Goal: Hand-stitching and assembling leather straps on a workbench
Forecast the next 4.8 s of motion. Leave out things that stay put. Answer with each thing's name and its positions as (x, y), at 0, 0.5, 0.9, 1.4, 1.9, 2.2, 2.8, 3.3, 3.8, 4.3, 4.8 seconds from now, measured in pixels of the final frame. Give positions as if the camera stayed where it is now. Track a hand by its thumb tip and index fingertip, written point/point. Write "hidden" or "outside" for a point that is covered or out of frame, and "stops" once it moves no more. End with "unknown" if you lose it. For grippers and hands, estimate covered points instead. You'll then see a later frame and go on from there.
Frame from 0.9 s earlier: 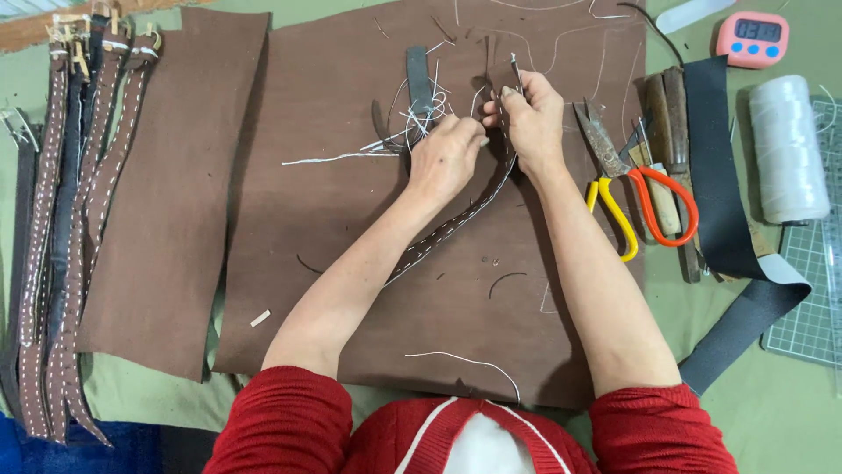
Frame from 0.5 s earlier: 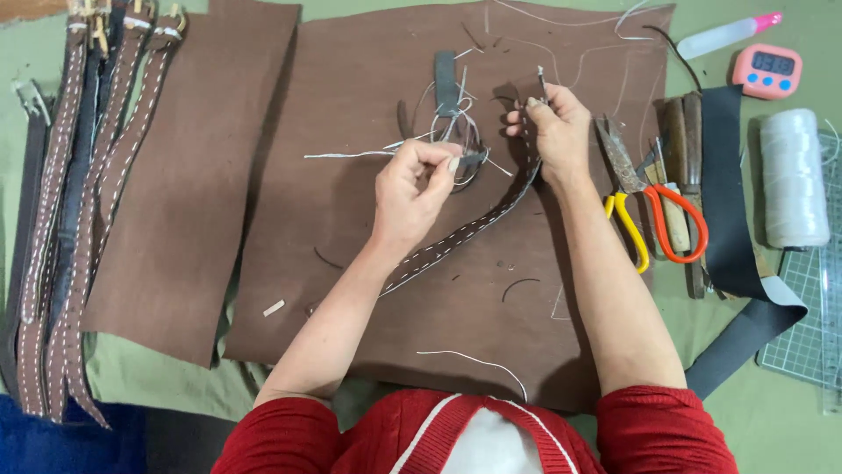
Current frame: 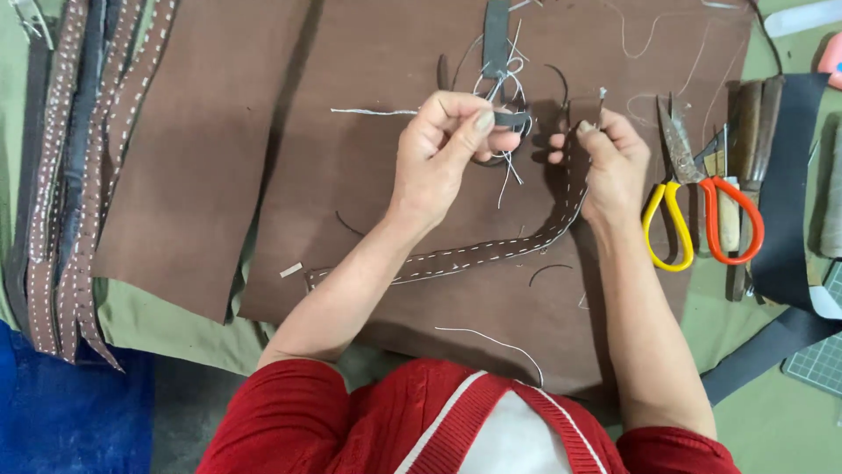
small dark leather strip: (510, 120) (460, 162) (460, 162) (458, 162) (412, 94) hidden hidden hidden hidden (560, 127) (561, 129)
left hand: (487, 117)/(487, 111) (452, 74)/(454, 77) (489, 14)/(472, 36) (446, 165)/(452, 158) (393, 103)/(394, 94) (518, 161)/(513, 115) (551, 131)/(539, 117) (556, 127)/(542, 120) (550, 143)/(550, 131) (549, 130)/(553, 134) (553, 127)/(557, 118)
right hand: (581, 126)/(582, 118) (569, 129)/(566, 124) (566, 132)/(566, 125) (564, 131)/(564, 123) stops

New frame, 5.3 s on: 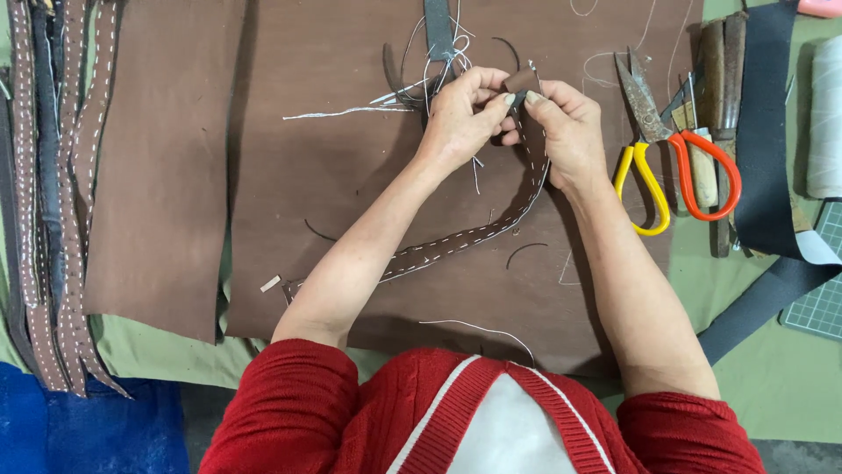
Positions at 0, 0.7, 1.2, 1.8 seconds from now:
left hand: (506, 99)/(512, 89) (506, 101)/(502, 73) (500, 96)/(500, 94) (508, 109)/(506, 114)

